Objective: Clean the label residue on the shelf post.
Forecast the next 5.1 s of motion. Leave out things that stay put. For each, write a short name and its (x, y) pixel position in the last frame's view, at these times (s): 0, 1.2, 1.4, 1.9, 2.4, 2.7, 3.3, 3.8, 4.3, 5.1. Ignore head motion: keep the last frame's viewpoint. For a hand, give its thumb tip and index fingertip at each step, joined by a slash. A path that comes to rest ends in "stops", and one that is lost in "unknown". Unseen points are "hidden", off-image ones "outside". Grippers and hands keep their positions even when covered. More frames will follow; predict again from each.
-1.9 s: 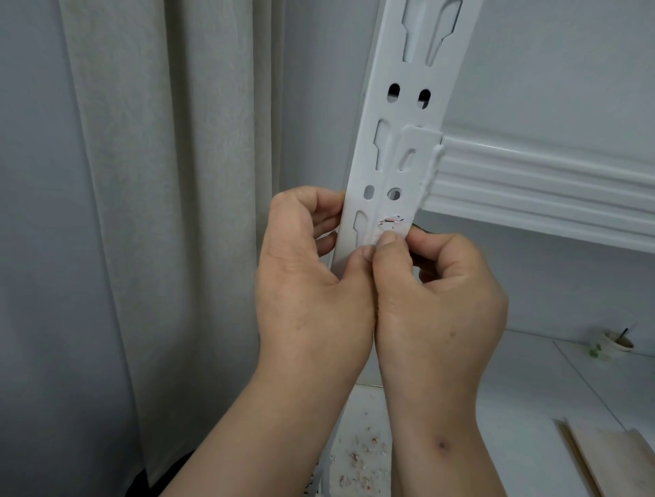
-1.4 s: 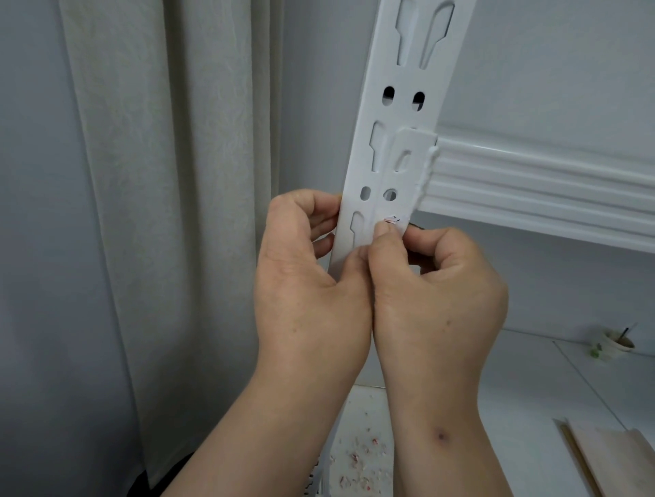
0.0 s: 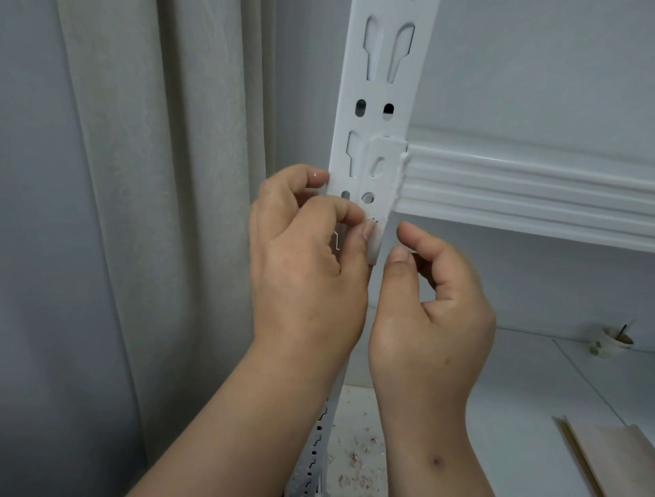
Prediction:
left hand: (367, 221)/(362, 221) (360, 222)/(355, 223) (357, 221)/(355, 222) (355, 231)/(353, 226) (350, 236)/(352, 237) (354, 268)/(359, 274) (350, 229)/(360, 227) (340, 236)/(356, 223) (338, 239)/(355, 227) (345, 238)/(359, 231)
right hand: (404, 247)/(399, 220) (390, 261)/(385, 236) (390, 261)/(385, 236) (390, 264)/(384, 242) (388, 270)/(378, 250) (386, 268)/(381, 253) (366, 224)/(374, 209) (390, 227)/(375, 270) (386, 225)/(372, 251) (391, 227)/(379, 267)

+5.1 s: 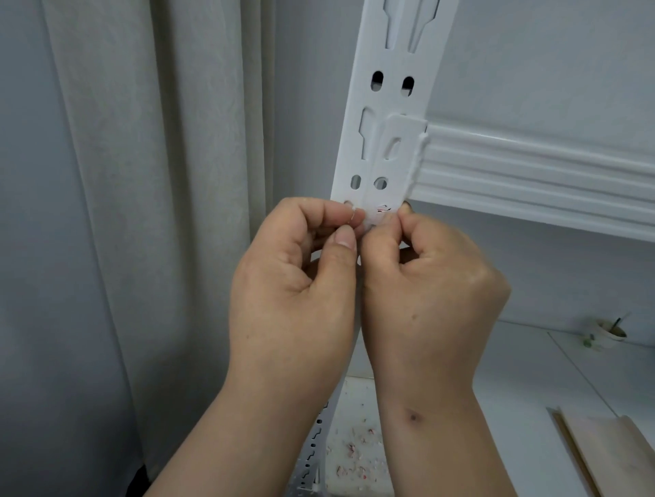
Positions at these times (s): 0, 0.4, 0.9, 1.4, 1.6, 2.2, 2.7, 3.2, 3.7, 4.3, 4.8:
small red and white label scrap: (384, 208) (384, 208) hidden hidden hidden hidden (391, 216) (392, 213) (386, 228) (377, 247) (359, 242)
left hand: (355, 226)/(373, 218) (354, 229)/(372, 222) (354, 227)/(372, 219) (355, 230)/(374, 222) (355, 230)/(374, 222) (356, 230)/(375, 221) (357, 228)/(372, 219) (355, 239)/(373, 221) (356, 242)/(371, 228) (392, 268)/(385, 255) (361, 244)/(370, 260)
right hand: (403, 216)/(389, 258) (391, 210)/(381, 215) (404, 216)/(384, 246) (396, 208)/(377, 223) (397, 213)/(376, 237) (396, 206)/(377, 219) (404, 226)/(383, 208) (384, 213)/(389, 227) (407, 216)/(406, 240) (391, 257)/(375, 261) (396, 217)/(406, 236)

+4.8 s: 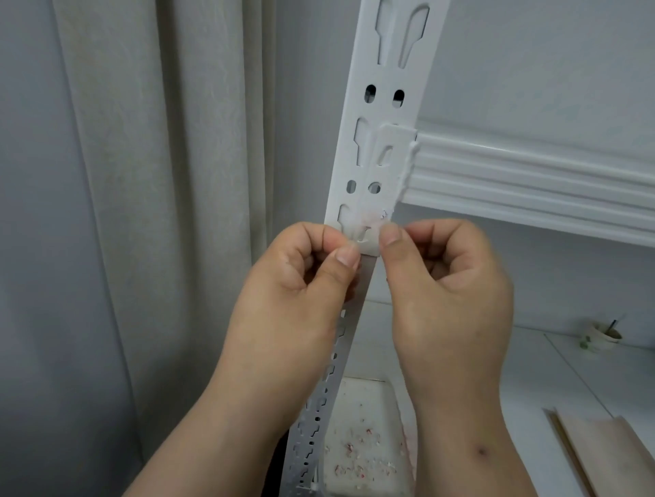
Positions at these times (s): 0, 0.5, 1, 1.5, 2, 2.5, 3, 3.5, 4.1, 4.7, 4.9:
small red and white label scrap: (354, 243) (360, 227) (361, 229) (361, 230) (381, 246) (375, 284) (383, 308) (419, 321) hidden hidden hidden
left hand: (356, 245)/(364, 259) (353, 225)/(370, 233) (354, 229)/(372, 237) (354, 232)/(371, 232) (384, 256)/(388, 257) (370, 287)/(382, 286) (383, 317)/(393, 326) (415, 352)/(426, 337) (390, 371)/(406, 374) (379, 405)/(391, 408) (378, 406)/(394, 411)
right hand: (389, 219)/(398, 237) (390, 214)/(383, 220) (382, 219)/(379, 216) (404, 229)/(393, 238) (386, 258)/(368, 242) (380, 295)/(375, 286) (392, 312)/(379, 312) (419, 321)/(417, 332) (406, 373)/(407, 371) (395, 389)/(386, 399) (396, 382)/(387, 404)

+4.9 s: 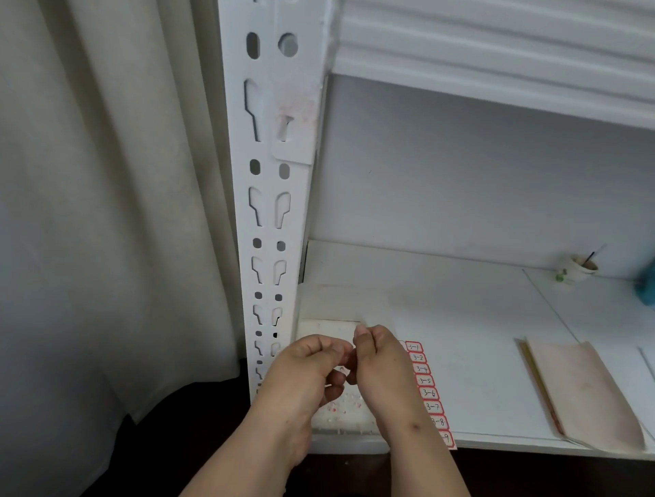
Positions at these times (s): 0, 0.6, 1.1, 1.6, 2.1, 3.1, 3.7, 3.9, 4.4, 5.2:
left hand: (339, 348)/(355, 352) (339, 354)/(350, 357) (360, 265)/(370, 267) (277, 104)/(216, 7) (275, 97)/(284, 27) (277, 99)/(280, 46) (271, 149)/(236, 55) (277, 162)/(232, 69) (280, 155)/(246, 59) (270, 143)/(259, 81)
right hand: (360, 322)/(351, 345) (361, 339)/(353, 337) (387, 218)/(355, 247) (301, 94)/(296, 79) (297, 108)/(260, 103) (307, 101)/(269, 169) (305, 112)/(246, 143) (309, 101)/(276, 181) (305, 130)/(270, 139) (307, 132)/(264, 139)

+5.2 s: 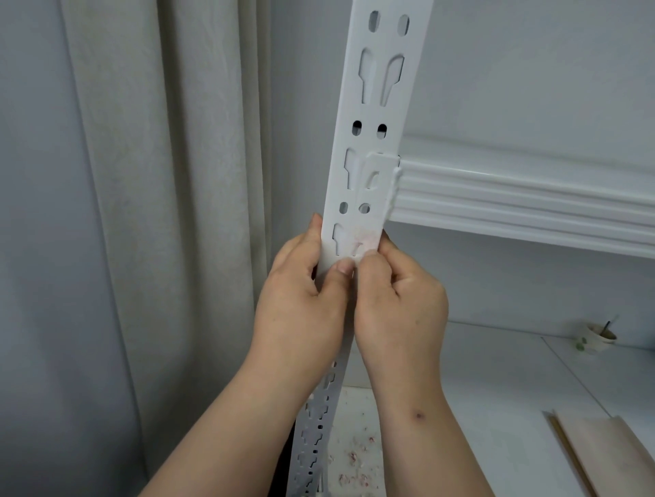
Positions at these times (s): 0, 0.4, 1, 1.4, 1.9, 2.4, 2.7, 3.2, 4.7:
left hand: (344, 255)/(334, 214) (344, 255)/(341, 211) (352, 271)/(343, 210) (339, 246)/(351, 225) (352, 233)/(347, 236) (351, 238)/(350, 240) (353, 234)/(352, 241) (352, 236)/(353, 241) (353, 237)/(354, 234)
right hand: (370, 250)/(343, 254) (370, 249)/(346, 256) (369, 242)/(350, 239) (364, 241)/(343, 252) (371, 242)/(350, 268) (371, 238)/(350, 252) (371, 239)/(351, 279) (371, 241)/(356, 279) (371, 243)/(357, 276)

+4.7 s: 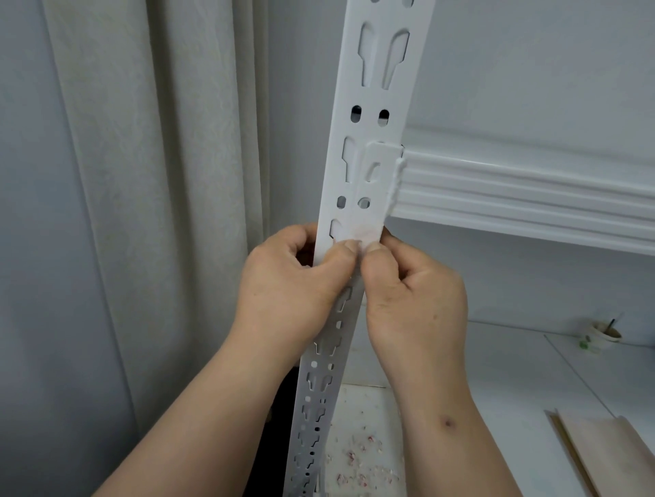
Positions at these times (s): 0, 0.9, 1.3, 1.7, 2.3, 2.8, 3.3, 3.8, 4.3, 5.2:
left hand: (351, 234)/(353, 231) (334, 242)/(345, 231) (333, 238)/(345, 225) (333, 240)/(344, 227) (337, 238)/(346, 225) (336, 242)/(344, 230) (330, 238)/(326, 232) (348, 236)/(357, 240) (355, 226)/(353, 237) (354, 232)/(354, 242)
right hand: (371, 241)/(356, 276) (387, 244)/(371, 238) (388, 239)/(373, 231) (387, 253)/(372, 247) (391, 240)/(375, 236) (386, 251)/(370, 248) (392, 250)/(387, 255) (368, 242)/(371, 280) (371, 223)/(373, 266) (367, 249)/(364, 286)

